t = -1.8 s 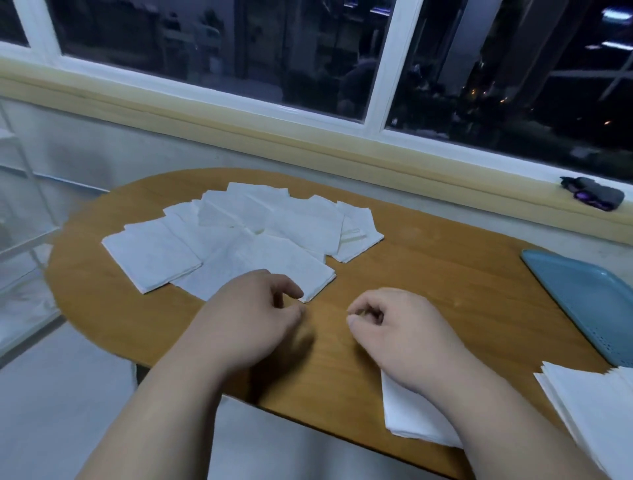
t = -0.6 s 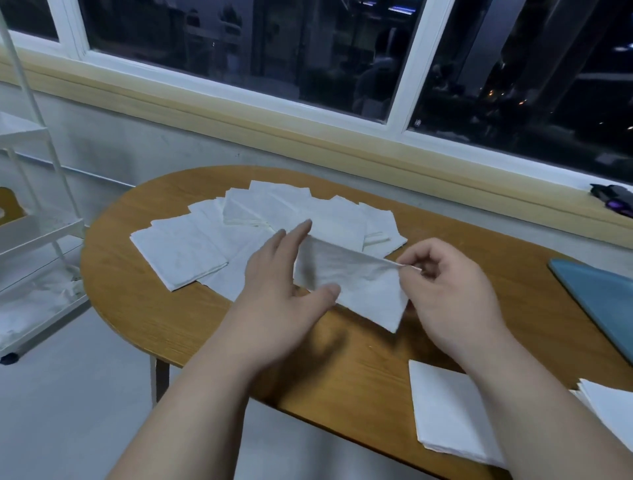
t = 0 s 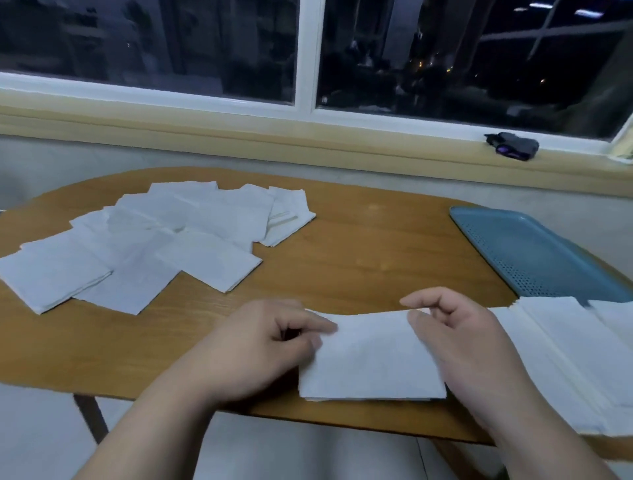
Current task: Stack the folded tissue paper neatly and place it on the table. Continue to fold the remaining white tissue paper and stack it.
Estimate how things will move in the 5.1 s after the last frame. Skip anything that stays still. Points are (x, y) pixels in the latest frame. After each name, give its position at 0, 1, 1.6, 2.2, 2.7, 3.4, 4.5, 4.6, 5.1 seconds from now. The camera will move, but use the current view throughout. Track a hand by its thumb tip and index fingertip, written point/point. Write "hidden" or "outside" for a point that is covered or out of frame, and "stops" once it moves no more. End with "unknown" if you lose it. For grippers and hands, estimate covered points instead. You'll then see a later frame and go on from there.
folded white tissue: (372, 354) (363, 364) hidden hidden hidden hidden hidden hidden hidden
small stack of folded white tissues: (368, 398) (353, 379) (425, 361) (496, 346) (496, 330) (489, 338) (499, 360) (499, 360) (502, 342)
left hand: (320, 334)/(343, 330) (327, 359)/(345, 322) (397, 337)/(383, 263) (544, 377)/(544, 343) (568, 392)/(510, 300) (502, 346)/(512, 293) (540, 380)/(519, 343) (536, 375)/(517, 343) (377, 326)/(376, 305)
right hand: (409, 311)/(397, 309) (390, 338)/(382, 331) (482, 360)/(490, 364) (575, 375)/(603, 380) (586, 365)/outside (555, 365)/(569, 371) (550, 371)/(538, 352) (553, 366)/(540, 348) (385, 326)/(383, 317)

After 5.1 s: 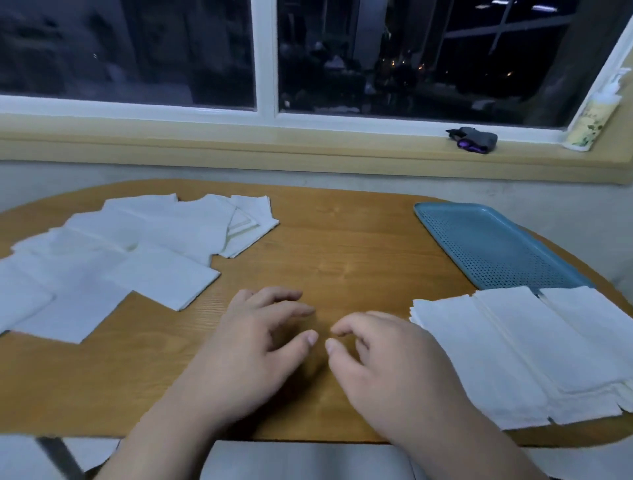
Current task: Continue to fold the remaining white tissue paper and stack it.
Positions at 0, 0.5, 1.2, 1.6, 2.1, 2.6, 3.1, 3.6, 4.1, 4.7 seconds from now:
white tissue sheet: (166, 275) (166, 275) (174, 276) (180, 268) (288, 360) (297, 390) (280, 369) (287, 387) (282, 370) (295, 392)
left hand: (319, 334)/(321, 312) (163, 304)/(169, 286) (149, 299)/(156, 284) (171, 295)/(162, 244) (255, 354)/(274, 296) (257, 369)/(267, 366) (236, 404)/(236, 399) (245, 412)/(246, 408) (246, 349)/(255, 322) (258, 457)/(275, 405)
right hand: (324, 334)/(326, 324) (202, 278)/(207, 273) (213, 265)/(209, 271) (220, 291)/(211, 296) (304, 334)/(315, 340) (341, 363)/(332, 341) (354, 395)/(345, 399) (348, 410)/(337, 398) (321, 395)/(313, 384) (336, 398)/(326, 412)

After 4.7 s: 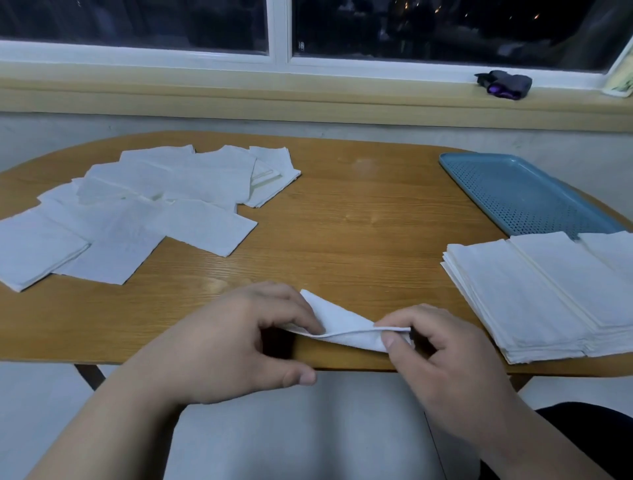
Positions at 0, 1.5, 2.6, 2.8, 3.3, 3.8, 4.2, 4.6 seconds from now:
folded white tissue: (208, 227) (208, 227) (185, 214) (222, 238) (328, 289) (352, 308) (351, 311) (346, 316)
left hand: (318, 377)/(328, 335) (258, 261)/(265, 263) (157, 241)/(158, 213) (191, 255)/(172, 190) (291, 273)/(299, 224) (311, 281)/(330, 270) (319, 300)/(328, 287) (315, 305)/(324, 287)
right hand: (385, 330)/(377, 341) (338, 276)/(331, 282) (228, 222)/(227, 234) (250, 225)/(247, 236) (365, 269)/(364, 245) (397, 283)/(391, 282) (393, 290)/(383, 281) (387, 294)/(372, 283)

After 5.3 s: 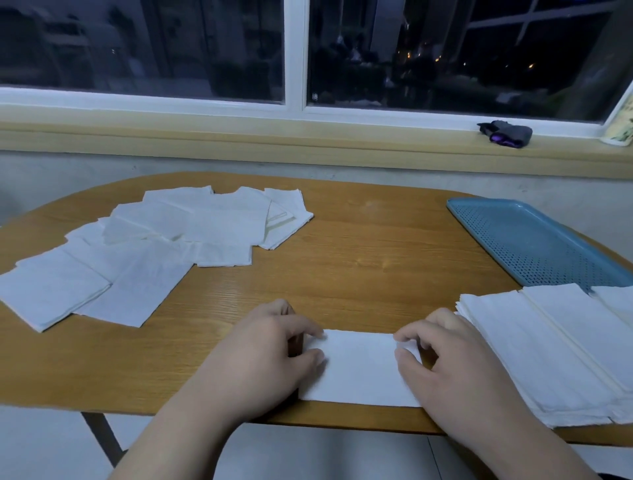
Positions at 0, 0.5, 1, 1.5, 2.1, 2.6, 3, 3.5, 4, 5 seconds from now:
folded white tissue: (360, 368) (347, 365) (347, 365) (347, 365) (347, 365) (347, 365) (347, 365) (347, 365) (347, 365) hidden
white tissue sheet: (229, 219) (229, 219) (229, 219) (228, 218) (227, 218) (219, 219) (235, 306) (227, 336) (224, 369) (368, 361)
left hand: (325, 347)/(329, 333) (238, 293)/(240, 286) (208, 276)/(212, 270) (208, 275)/(212, 269) (213, 278)/(218, 274) (217, 280)/(193, 228) (200, 329)/(210, 332) (192, 334)/(199, 321) (193, 368)/(209, 355) (332, 343)/(331, 264)
right hand: (398, 347)/(392, 347) (272, 283)/(271, 284) (256, 241)/(254, 227) (259, 236)/(262, 242) (266, 237)/(262, 242) (255, 230)/(250, 240) (267, 335)/(267, 352) (266, 370)/(263, 315) (220, 442)/(251, 416) (408, 330)/(396, 316)

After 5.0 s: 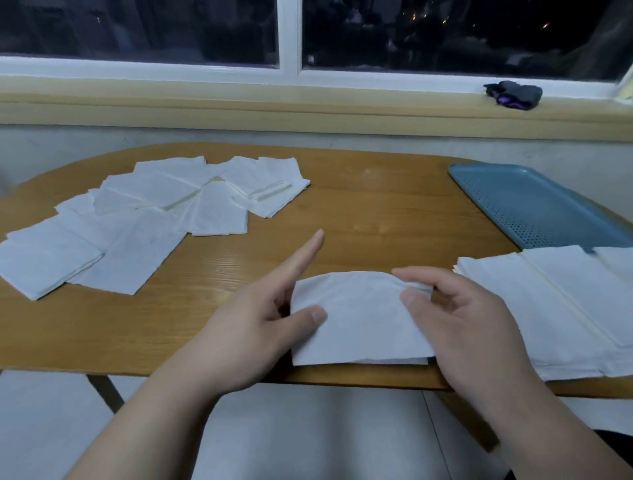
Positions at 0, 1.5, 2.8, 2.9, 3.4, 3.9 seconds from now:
white tissue sheet: (361, 319) (357, 328) (293, 318) stops
white tissue sheet: (249, 176) (249, 176) (237, 174) (236, 173) (224, 186) (233, 270)
left hand: (325, 304)/(323, 223) (321, 336)/(324, 310) (205, 238)/(210, 231) (204, 237)/(209, 231) (205, 237)/(207, 221) (227, 305)/(239, 260)
right hand: (403, 290)/(391, 276) (408, 323)/(389, 312) (258, 191)/(254, 201) (262, 188)/(254, 197) (252, 183)/(251, 192) (264, 289)/(265, 295)

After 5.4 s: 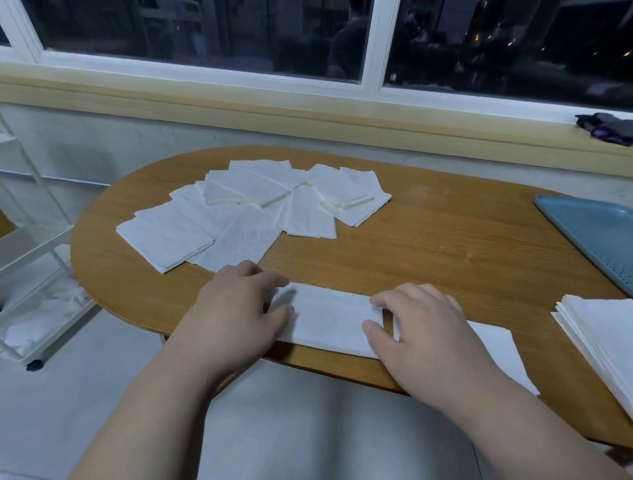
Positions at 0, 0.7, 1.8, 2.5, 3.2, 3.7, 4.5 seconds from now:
white tissue sheet: (328, 319) (326, 323) (344, 330) (329, 296) (309, 247) (327, 314) (344, 316)
left hand: (293, 297)/(294, 273) (297, 309)/(291, 314) (324, 306)/(327, 289) (302, 270)/(304, 262) (304, 251)/(315, 275) (311, 279)/(307, 294) (301, 325)/(302, 333)
right hand: (365, 314)/(362, 296) (366, 301)/(365, 315) (373, 307)/(370, 325) (353, 270)/(355, 283) (321, 292)/(307, 288) (328, 235)/(325, 246) (391, 330)/(383, 328)

